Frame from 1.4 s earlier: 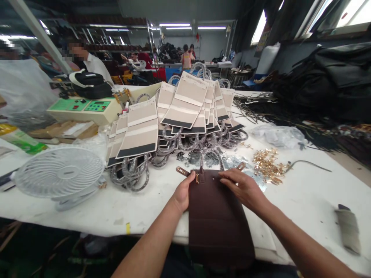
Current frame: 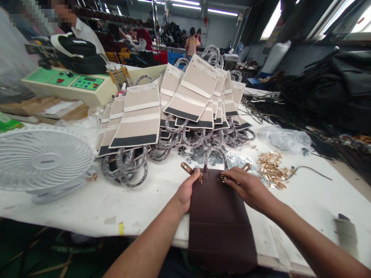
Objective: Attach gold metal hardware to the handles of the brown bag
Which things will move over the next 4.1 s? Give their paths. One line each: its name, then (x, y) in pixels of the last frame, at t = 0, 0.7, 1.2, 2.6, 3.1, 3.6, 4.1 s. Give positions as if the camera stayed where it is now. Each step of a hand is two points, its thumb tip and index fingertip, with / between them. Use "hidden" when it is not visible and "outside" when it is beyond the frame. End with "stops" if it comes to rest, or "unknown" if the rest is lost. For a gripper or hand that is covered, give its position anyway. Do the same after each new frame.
brown leather bag panel with handle: (220, 219) (220, 219) (220, 219) (217, 221) (217, 221) (217, 219) (223, 229)
small gold metal clasp: (223, 178) (220, 178) (219, 177) (218, 182) (215, 181) (214, 182) (224, 185)
left hand: (200, 170)/(215, 177) (200, 170)/(214, 178) (201, 171)/(214, 178) (203, 173)/(212, 178) (202, 172)/(212, 176) (202, 172)/(212, 176) (203, 175)/(224, 182)
right hand: (227, 179)/(220, 176) (224, 180)/(219, 175) (224, 181)/(217, 179) (220, 184)/(220, 188) (217, 182)/(216, 185) (218, 182)/(217, 185) (230, 208)/(228, 190)

